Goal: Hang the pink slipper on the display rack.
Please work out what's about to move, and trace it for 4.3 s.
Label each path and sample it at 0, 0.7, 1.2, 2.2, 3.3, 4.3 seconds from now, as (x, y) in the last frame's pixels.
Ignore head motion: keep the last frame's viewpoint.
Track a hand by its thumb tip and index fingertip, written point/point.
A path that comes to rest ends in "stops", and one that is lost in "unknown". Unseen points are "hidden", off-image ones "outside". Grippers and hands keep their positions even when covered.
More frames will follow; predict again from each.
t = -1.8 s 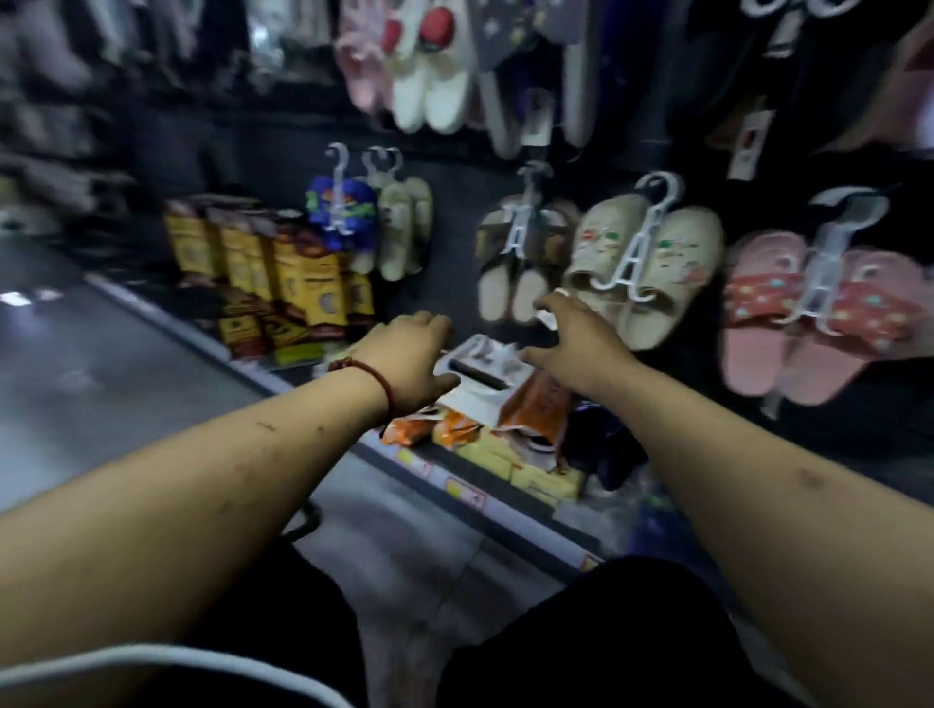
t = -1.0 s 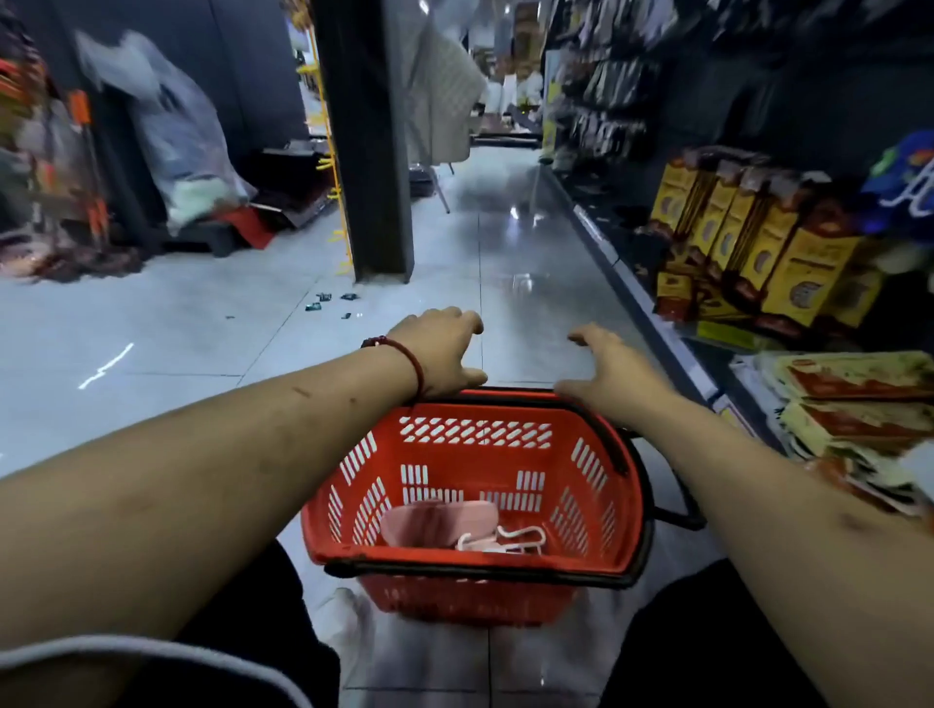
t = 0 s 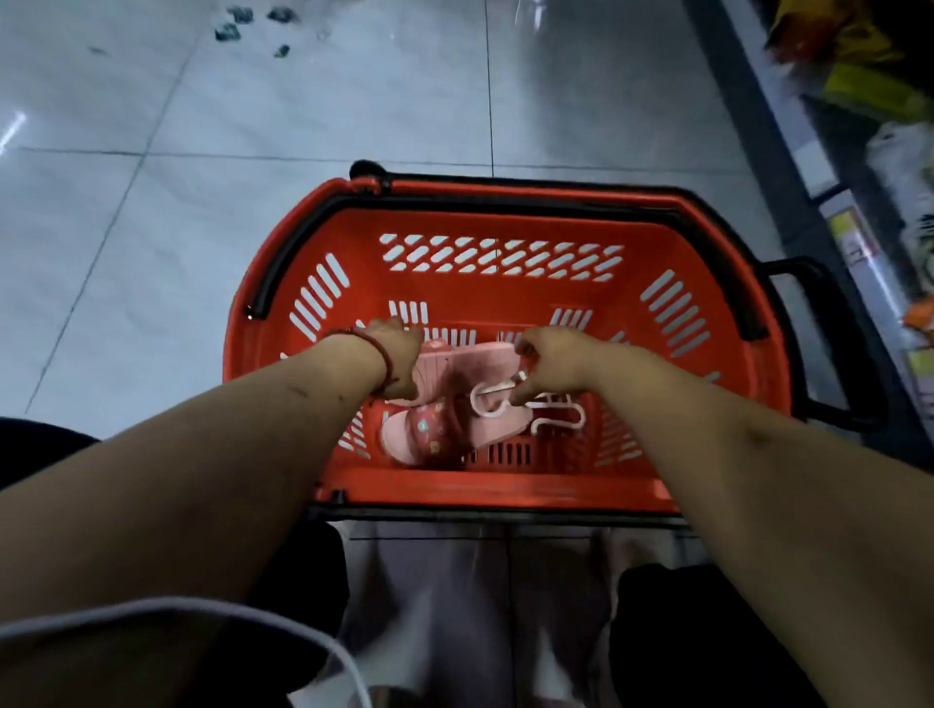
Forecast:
pink slipper with cartoon-print strap: (435, 432) (435, 432) (435, 432) (476, 437) (405, 356) (480, 291)
pink slipper with cartoon-print strap: (464, 368) (460, 376) (465, 372) (499, 393) stops
white plastic slipper hanger: (531, 404) (528, 398) (531, 412) (548, 428) (543, 287) (568, 185)
left hand: (410, 393)/(409, 341) (436, 365)/(415, 363) (444, 373)/(426, 355) (483, 418)/(443, 410) (422, 304)/(419, 185) (468, 264)/(509, 139)
right hand: (509, 403)/(518, 352) (534, 430)/(535, 389) (539, 440)/(548, 408) (533, 450)/(550, 436) (513, 289)/(592, 295) (554, 171)/(581, 218)

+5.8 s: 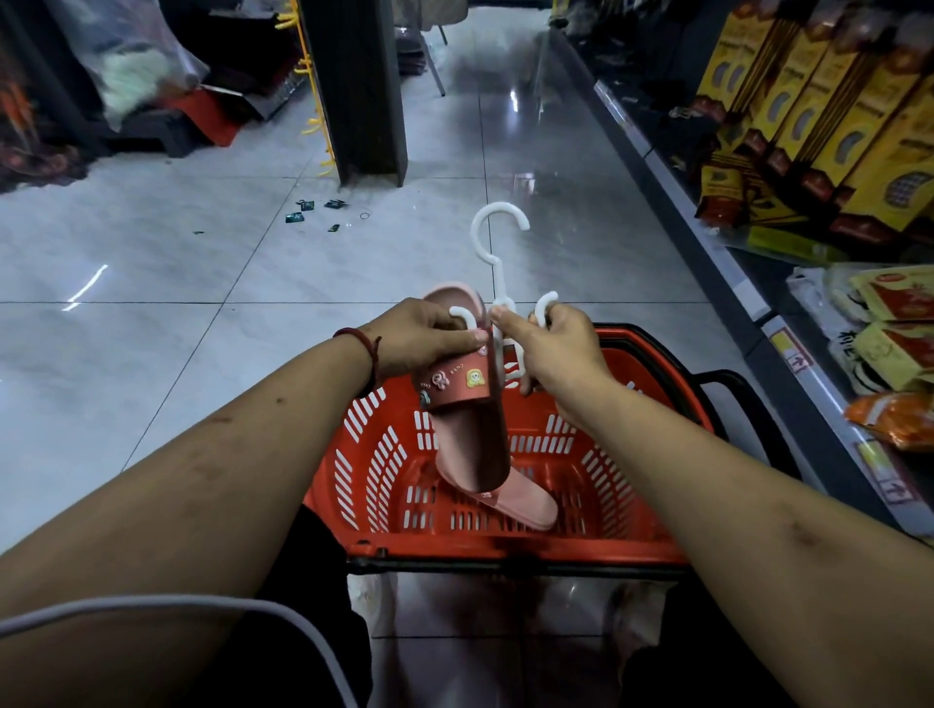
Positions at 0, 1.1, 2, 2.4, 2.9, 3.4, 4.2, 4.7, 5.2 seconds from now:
pink slipper with cartoon-print strap: (466, 391) (407, 440) (414, 425) (455, 419) (464, 429) (443, 367) (433, 359) (435, 386) (432, 380)
pink slipper with cartoon-print strap: (511, 496) (514, 504) (538, 504) (569, 434) (549, 356) (523, 368) (501, 374) (484, 426) (518, 388)
white plastic slipper hanger: (505, 309) (450, 393) (454, 385) (489, 363) (507, 373) (476, 315) (468, 320) (483, 362) (481, 343)
left hand: (489, 336)/(477, 350) (434, 409)/(429, 406) (438, 395)/(439, 392) (466, 371)/(476, 371) (483, 379)/(490, 381) (456, 320)/(461, 322) (449, 327)/(449, 324) (468, 366)/(455, 345) (449, 343)/(455, 347)
right hand: (497, 301)/(520, 334) (517, 486)/(517, 468) (517, 452)/(517, 442) (551, 388)/(587, 381) (573, 319)/(579, 295) (543, 356)/(535, 306) (508, 334)/(517, 313) (510, 401)/(512, 394) (509, 350)/(513, 352)

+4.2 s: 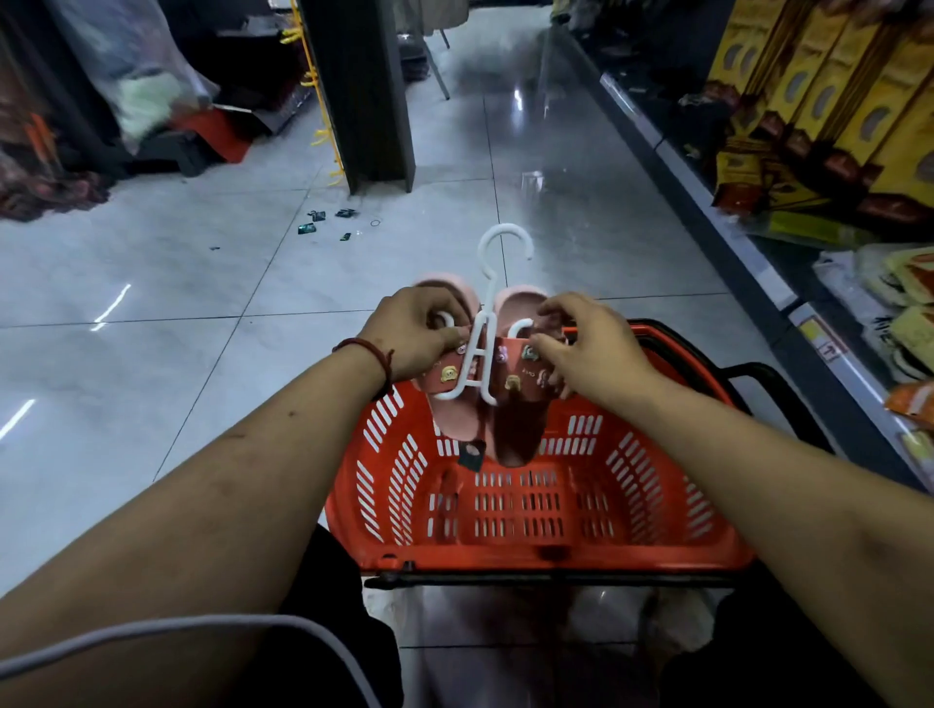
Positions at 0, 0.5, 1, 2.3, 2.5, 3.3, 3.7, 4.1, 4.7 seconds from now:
pink slipper with cartoon-print strap: (451, 365) (454, 392) (451, 386) (469, 363) (521, 348) outside hidden hidden hidden
pink slipper with cartoon-print strap: (520, 377) (506, 430) (539, 389) (559, 355) (625, 359) outside hidden hidden hidden
white plastic slipper hanger: (485, 324) (502, 366) (499, 346) (520, 286) (598, 253) outside hidden hidden hidden
left hand: (465, 331)/(466, 328) (487, 370)/(473, 350) (466, 347)/(472, 352) (476, 286)/(473, 293) (548, 240)/(539, 244) unknown
right hand: (527, 336)/(534, 314) (531, 404)/(533, 397) (528, 353)/(532, 354) (562, 284)/(560, 295) (649, 253)/(647, 273) outside unknown

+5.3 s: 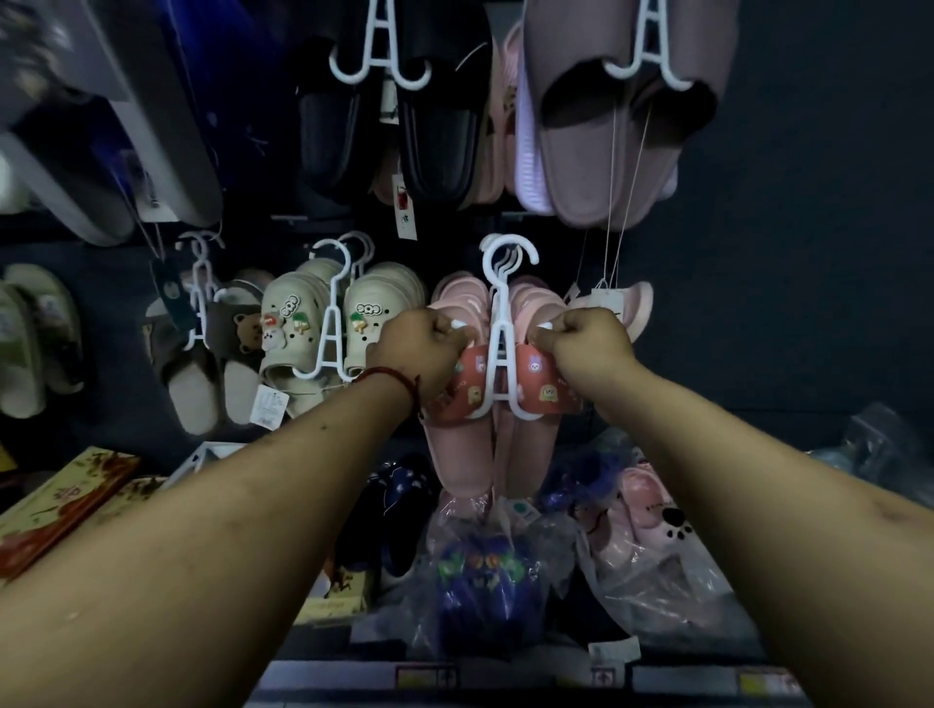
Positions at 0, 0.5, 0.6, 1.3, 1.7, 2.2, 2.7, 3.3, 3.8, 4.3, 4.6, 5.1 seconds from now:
pink slipper with cartoon-print strap: (460, 400) (100, 614) outside hidden hidden hidden hidden hidden hidden hidden hidden hidden
pink slipper with cartoon-print strap: (531, 397) (251, 540) (107, 627) hidden hidden hidden hidden hidden hidden hidden hidden hidden
white plastic slipper hanger: (502, 333) (180, 480) (6, 568) hidden hidden hidden hidden hidden hidden hidden hidden hidden
left hand: (475, 327)/(451, 356) (114, 489)/(61, 564) outside unknown
right hand: (540, 332)/(550, 348) (228, 460)/(258, 479) (80, 533)/(103, 561) unknown

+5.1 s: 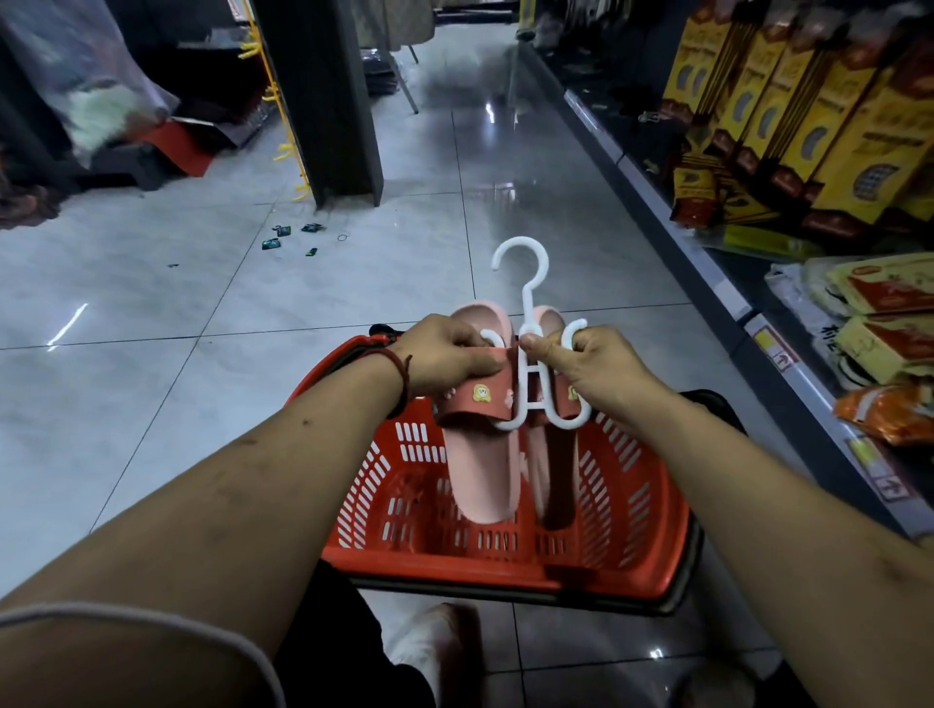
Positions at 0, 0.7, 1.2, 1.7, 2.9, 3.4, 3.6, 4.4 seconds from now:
pink slipper with cartoon-print strap: (480, 413) (444, 394) (442, 392) (446, 370) outside hidden hidden hidden
pink slipper with cartoon-print strap: (552, 419) (574, 347) (578, 342) (521, 393) outside hidden hidden hidden
white plastic slipper hanger: (531, 340) (501, 346) (506, 351) (505, 337) outside hidden hidden hidden
left hand: (503, 360)/(494, 364) (479, 360)/(462, 355) (472, 357)/(467, 352) (470, 338)/(466, 331) outside unknown
right hand: (521, 335)/(560, 375) (586, 330)/(583, 309) (599, 317)/(590, 294) (529, 376)/(522, 361) outside unknown

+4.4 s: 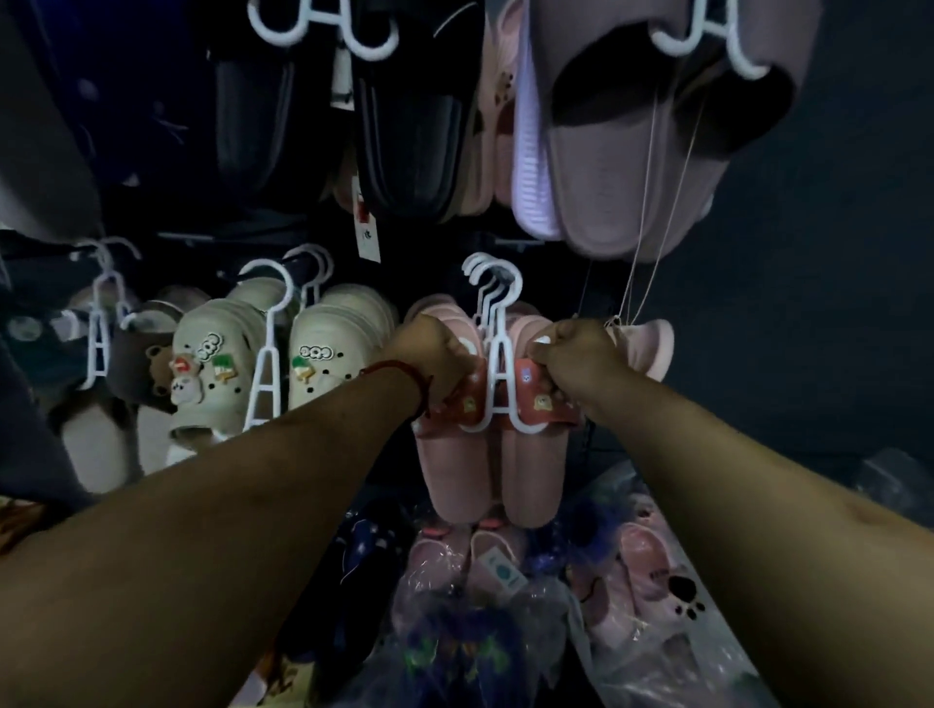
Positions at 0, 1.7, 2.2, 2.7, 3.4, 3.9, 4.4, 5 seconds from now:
pink slipper with cartoon-print strap: (452, 418) (428, 436) stops
white plastic slipper hanger: (501, 350) (490, 363) (490, 363) (490, 363) (490, 363) (496, 375) (487, 381) (484, 382)
left hand: (474, 355)/(456, 373) (420, 265)/(442, 273) (420, 257)/(465, 263) (420, 247)/(463, 265) (439, 252)/(458, 272) (480, 303)/(480, 280) (474, 302)/(478, 287) (378, 324)/(377, 288)

